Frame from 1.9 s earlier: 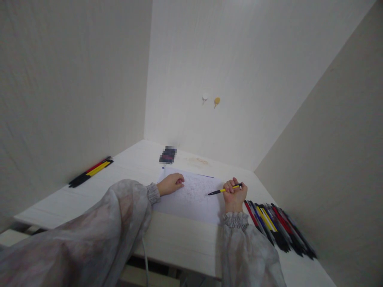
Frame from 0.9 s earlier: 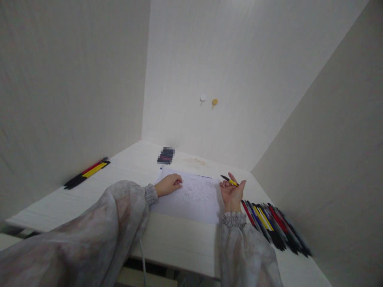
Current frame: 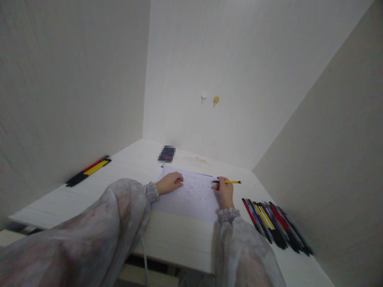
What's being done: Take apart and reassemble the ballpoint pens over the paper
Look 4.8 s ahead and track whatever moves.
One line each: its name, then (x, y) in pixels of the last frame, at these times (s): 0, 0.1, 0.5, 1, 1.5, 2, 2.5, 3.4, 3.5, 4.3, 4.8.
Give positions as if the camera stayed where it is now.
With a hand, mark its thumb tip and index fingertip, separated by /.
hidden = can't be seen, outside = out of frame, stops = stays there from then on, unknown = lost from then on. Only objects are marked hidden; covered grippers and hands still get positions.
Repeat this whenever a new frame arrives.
yellow and black ballpoint pen: (227, 182) (225, 184) (227, 184) (226, 184) (225, 184) (233, 182) (221, 179) (213, 184) (213, 184) (221, 190) (265, 205)
right hand: (219, 178)/(217, 180) (218, 179)/(217, 182) (219, 179)/(217, 185) (219, 180)/(218, 185) (219, 180)/(218, 186) (226, 175)/(220, 182) (221, 173)/(218, 175) (218, 176)/(221, 171) (218, 176)/(222, 171) (222, 178)/(222, 180) (262, 205)/(264, 205)

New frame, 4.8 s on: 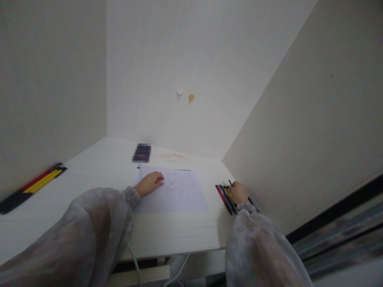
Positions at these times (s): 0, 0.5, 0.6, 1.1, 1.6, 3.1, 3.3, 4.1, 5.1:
yellow pen barrel with black clicker: (45, 181) (45, 181) (45, 181) (45, 181) hidden (181, 174) (182, 173) (174, 175) (175, 173)
black pen grip and tip section: hidden hidden hidden hidden hidden (167, 176) (169, 172) (163, 171) (162, 170)
left hand: (164, 183)/(164, 181) (163, 183)/(163, 181) (163, 183)/(164, 181) (160, 172)/(161, 171) (79, 175)/(77, 175) (170, 179)/(168, 168) (168, 174)/(167, 174) (161, 167)/(160, 174) (160, 167)/(159, 171)
right hand: (231, 188)/(232, 187) (233, 189)/(231, 191) (229, 185)/(227, 188) (176, 174)/(175, 176) (181, 175)/(178, 177) (188, 168)/(184, 172) (188, 169)/(186, 172) (182, 172)/(179, 178) (180, 175)/(183, 173)

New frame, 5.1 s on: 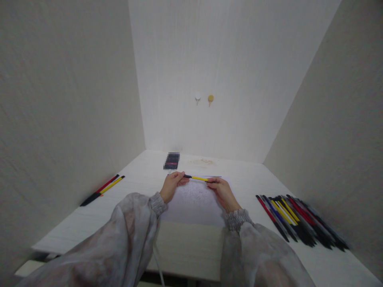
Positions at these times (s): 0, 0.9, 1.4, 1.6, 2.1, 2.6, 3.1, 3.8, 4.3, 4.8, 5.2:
yellow pen barrel with black clicker: (202, 179) (201, 181) (210, 182) (213, 184) (213, 187) (215, 180) (215, 186) (218, 192) (221, 196) stops
black pen grip and tip section: (187, 176) (183, 174) (183, 174) (181, 175) (181, 176) (182, 173) (179, 174) (179, 193) hidden hidden hidden
thin ink refill: hidden (190, 177) (192, 178) (190, 181) (191, 184) (194, 181) (192, 187) (190, 185) (194, 191) (203, 180) (202, 187)
left hand: (185, 173)/(185, 177) (181, 170)/(181, 174) (180, 169)/(178, 173) (181, 170)/(177, 174) (180, 170)/(178, 171) (179, 168)/(178, 168) (177, 167)/(176, 169) (181, 182)/(183, 180) (186, 186)/(186, 187) (191, 186)/(194, 189) (190, 189)/(194, 195)
right hand: (207, 181)/(210, 180) (207, 182)/(209, 179) (213, 180)/(215, 178) (217, 180)/(219, 180) (217, 182)/(216, 180) (219, 175)/(219, 176) (219, 184)/(218, 185) (200, 191)/(199, 188) (206, 194)/(202, 191) (209, 183)/(207, 181) (203, 193)/(201, 194)

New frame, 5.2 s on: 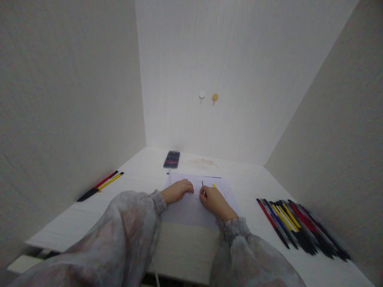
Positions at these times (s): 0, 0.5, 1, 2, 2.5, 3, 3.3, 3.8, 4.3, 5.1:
yellow pen barrel with black clicker: (215, 187) (217, 187) (219, 189) (227, 196) stops
thin ink refill: (203, 187) (204, 190) (204, 190) (204, 190) (204, 190) (204, 190) (203, 187) (202, 190) (196, 186) (191, 186)
small metal pen spring: hidden (192, 191) (192, 191) (192, 191) (192, 191) (192, 191) (192, 191) hidden hidden (188, 173)
left hand: (190, 190)/(195, 195) (186, 180)/(186, 180) (183, 186)/(181, 180) (169, 168)/(167, 171) (169, 168)/(168, 171) (178, 170)/(176, 173) (196, 187)/(188, 186) (193, 193)/(191, 193) (189, 174)/(190, 171) (189, 175)/(191, 173)
right hand: (203, 194)/(201, 194) (211, 193)/(209, 193) (221, 191)/(222, 192) (240, 181)/(235, 183) (239, 180)/(236, 183) (226, 177)/(223, 183) (205, 191)/(206, 193) (208, 195)/(207, 196) (201, 195)/(199, 196) (198, 196)/(196, 198)

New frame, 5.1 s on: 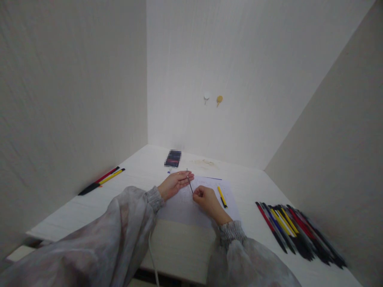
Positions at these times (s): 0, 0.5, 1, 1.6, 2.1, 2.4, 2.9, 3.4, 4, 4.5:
black pen grip and tip section: hidden hidden hidden (177, 189) (184, 172) (183, 172) (191, 180) (191, 178) (188, 181) (185, 181)
thin ink refill: (190, 186) (191, 185) (192, 184) (194, 181) (190, 185) (190, 184) (198, 185) (201, 176) (184, 170) (188, 173)
left hand: (188, 174)/(190, 173) (188, 174)/(190, 173) (191, 176)/(193, 177) (186, 183)/(181, 180) (183, 168)/(184, 170) (180, 168)/(182, 169) (189, 176)/(189, 176) (190, 180)/(188, 179) (190, 180)/(190, 177) (195, 184)/(195, 188)
right hand: (196, 196)/(194, 197) (196, 196)/(194, 197) (196, 193)/(193, 194) (197, 190)/(196, 191) (195, 195)/(193, 196) (196, 195)/(193, 196) (201, 185)/(199, 183) (221, 176)/(216, 177) (213, 193)/(211, 192) (200, 185)/(196, 182)

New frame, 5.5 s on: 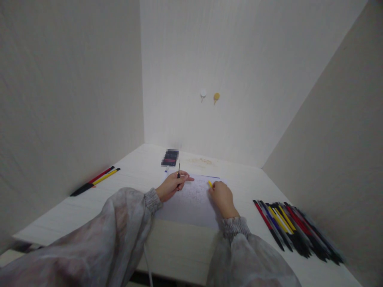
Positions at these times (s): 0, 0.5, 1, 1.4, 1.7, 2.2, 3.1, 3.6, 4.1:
yellow pen barrel with black clicker: (211, 186) (197, 185) (194, 186) (193, 185) (200, 178) (202, 177) (193, 187) (193, 187) (195, 189)
black pen grip and tip section: (178, 177) (177, 175) (179, 175) (179, 176) (184, 177) (183, 178) (185, 184) stops
thin ink refill: (179, 168) (178, 166) (180, 167) (181, 168) (188, 169) (191, 176) hidden hidden hidden
left hand: (188, 176)/(188, 177) (187, 174)/(187, 176) (189, 176)/(188, 180) (188, 175)/(186, 180) (188, 173)/(188, 178) (188, 179)/(187, 182) (187, 187)/(189, 186) stops
right hand: (213, 188)/(212, 189) (197, 186)/(197, 186) (196, 187)/(194, 186) (195, 187)/(193, 186) (202, 181)/(200, 179) (205, 180)/(202, 177) (199, 187)/(194, 190) (198, 187)/(194, 189) (198, 192)/(197, 189)

